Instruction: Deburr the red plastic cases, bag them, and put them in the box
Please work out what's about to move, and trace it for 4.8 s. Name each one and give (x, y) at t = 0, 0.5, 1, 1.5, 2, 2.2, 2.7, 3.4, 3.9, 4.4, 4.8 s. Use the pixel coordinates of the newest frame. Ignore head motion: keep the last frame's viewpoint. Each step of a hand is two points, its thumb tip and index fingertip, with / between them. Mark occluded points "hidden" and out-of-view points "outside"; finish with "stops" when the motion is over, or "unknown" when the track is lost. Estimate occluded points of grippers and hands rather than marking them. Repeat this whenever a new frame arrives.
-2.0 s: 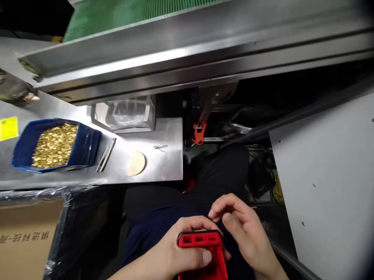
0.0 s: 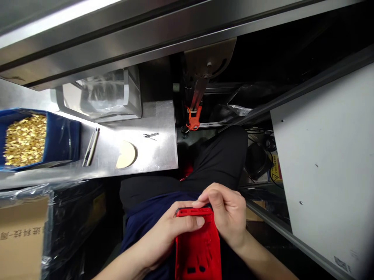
red and black plastic case: (198, 249) (198, 250) (197, 248) (192, 248) (195, 253) (194, 256) (194, 257) (198, 258) (197, 255) (202, 253) (198, 255)
left hand: (202, 221)/(199, 209) (202, 222)/(200, 209) (204, 222)/(205, 212) (200, 223)/(208, 218) (215, 241)/(221, 230) (222, 279)/(216, 258) outside/(216, 269) (222, 277)/(211, 267) (221, 268)/(207, 263) (228, 276)/(222, 264) (223, 270)/(213, 264)
right hand: (208, 189)/(199, 202) (207, 190)/(197, 202) (213, 192)/(203, 199) (210, 200)/(202, 200) (200, 200)/(193, 203) (186, 222)/(188, 224) (186, 219)/(188, 223) (185, 228)/(189, 226) (184, 213)/(195, 218) (188, 207)/(198, 212) (195, 223)/(179, 231)

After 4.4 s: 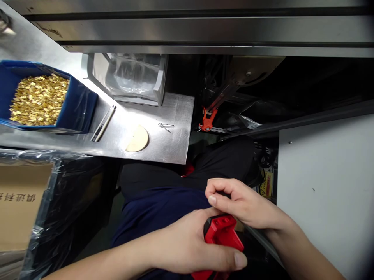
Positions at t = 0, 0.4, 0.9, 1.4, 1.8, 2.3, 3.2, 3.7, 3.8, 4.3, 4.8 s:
red and black plastic case: (219, 247) (216, 248) (209, 248) (202, 248) (172, 230) (164, 223) (184, 219) (186, 219) (186, 217) (183, 223) (182, 224)
metal nail clipper: (166, 126) (166, 126) (166, 126) (166, 126) (166, 126) (177, 146) (187, 199) (187, 196) (190, 195) (188, 197) (185, 197)
left hand: (249, 271)/(237, 261) (246, 264)/(230, 259) (231, 247)/(228, 241) (225, 249)/(223, 242) (162, 228)/(192, 190) (147, 235)/(175, 183) (195, 236)/(194, 181) (193, 234)/(193, 181) (192, 234)/(193, 182) (185, 218)/(195, 188) (188, 224)/(201, 207)
right hand: (206, 201)/(214, 208) (215, 218)/(201, 221) (225, 203)/(202, 200) (215, 188)/(202, 195) (173, 138)/(172, 132) (176, 150)/(176, 146) (193, 208)/(187, 199) (195, 203)/(186, 197) (198, 203)/(189, 196) (201, 208)/(190, 197) (199, 206)/(187, 195)

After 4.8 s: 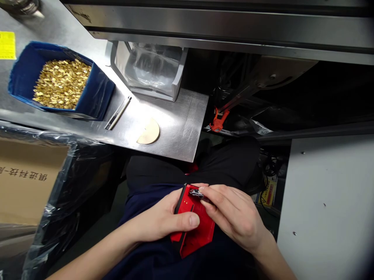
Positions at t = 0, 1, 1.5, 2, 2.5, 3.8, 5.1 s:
red and black plastic case: (193, 220) (190, 216) (191, 217) (190, 214) (184, 213) (202, 193) (198, 199)
metal nail clipper: (197, 194) (196, 189) (197, 188) (218, 177) (179, 133) stops
left hand: (203, 221)/(211, 206) (199, 211)/(202, 205) (202, 210)/(204, 206) (198, 205)/(206, 195) (190, 213)/(195, 178) (205, 190)/(212, 181) (197, 191)/(208, 185)
right hand: (209, 205)/(199, 192) (207, 197)/(200, 186) (207, 198)/(200, 187) (221, 185)/(217, 174) (178, 137)/(179, 131) (201, 200)/(197, 200) (198, 206)/(195, 207)

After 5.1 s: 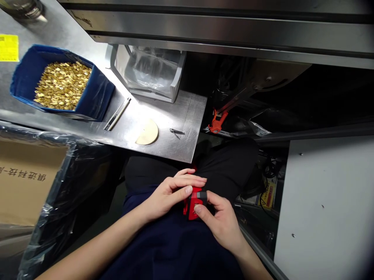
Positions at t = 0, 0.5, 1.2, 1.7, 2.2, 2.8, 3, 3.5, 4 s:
red and black plastic case: (195, 200) (191, 188) (194, 183) (203, 174) (187, 198) (127, 217) (128, 219) (150, 232) (163, 243)
cream half-round pad: (148, 132) (148, 132) (148, 132) (148, 132) (148, 132) (144, 138) (149, 148) (187, 242) (184, 263)
left hand: (194, 191)/(205, 186) (188, 167)/(197, 168) (195, 180)/(202, 174) (204, 200)/(202, 158) (165, 161)/(193, 161) (118, 188)/(145, 181) (113, 186)/(142, 184) (153, 181)/(173, 192) (162, 195)/(179, 201)
right hand: (195, 206)/(192, 207) (190, 205)/(188, 200) (192, 193)/(186, 185) (218, 165)/(209, 165) (202, 176)/(188, 176) (149, 139)/(139, 136) (150, 154)/(149, 149) (188, 253)/(182, 248) (194, 261)/(190, 263)

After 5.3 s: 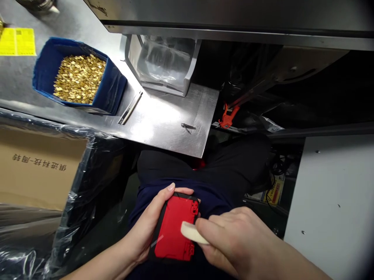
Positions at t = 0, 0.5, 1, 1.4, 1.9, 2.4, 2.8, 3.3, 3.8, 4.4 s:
red and black plastic case: (175, 228) (175, 230) (177, 230) (175, 227) (174, 227) (154, 205) (149, 198) (142, 197) (150, 199) (154, 190)
cream half-round pad: (195, 233) (194, 224) (185, 243) (192, 221) (190, 242) (171, 141) (155, 119) stops
orange air blow gun: (229, 116) (229, 116) (229, 116) (229, 116) (229, 116) (229, 116) (226, 117) (221, 151) (208, 212) (214, 184)
left hand: (176, 184)/(192, 192) (177, 185)/(193, 194) (177, 184)/(192, 193) (177, 182)/(192, 191) (176, 182)/(191, 190) (147, 172)/(166, 171) (143, 173)/(165, 170) (135, 178)/(149, 167) (161, 207)/(161, 171) (162, 204)/(159, 162)
right hand: (203, 238)/(207, 244) (202, 238)/(208, 243) (201, 241)/(206, 246) (202, 233)/(207, 239) (197, 240)/(201, 247) (172, 138)/(176, 142) (229, 121)/(222, 113) (226, 149)/(218, 145) (229, 216)/(231, 216) (222, 194)/(233, 195)

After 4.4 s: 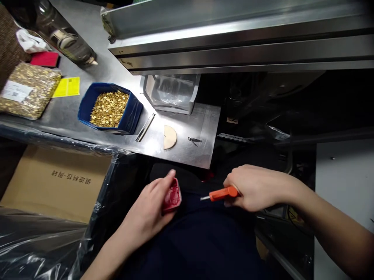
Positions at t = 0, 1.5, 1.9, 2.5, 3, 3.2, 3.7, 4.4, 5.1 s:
red and black plastic case: (171, 195) (189, 170) (204, 163) (202, 155) stops
orange air blow gun: (224, 193) (238, 123) stops
small clear plastic bag: hidden hidden hidden (172, 93) (174, 95) (213, 139) (229, 161) (225, 170) (211, 172)
left hand: (176, 211)/(173, 173) (183, 156)/(186, 154) (184, 143)/(181, 141) (179, 84)/(175, 85) (174, 95)/(173, 105) (203, 132)/(200, 141) (226, 170)/(223, 166) (224, 158)/(216, 170) (204, 166)/(204, 165)
right hand: (232, 203)/(243, 203) (203, 170)/(196, 181) (210, 166)/(203, 175) (211, 178)/(202, 182) (217, 164)/(210, 167) (198, 159)/(207, 143) (225, 159)/(221, 166) (231, 163)/(231, 164) (214, 173)/(216, 171)

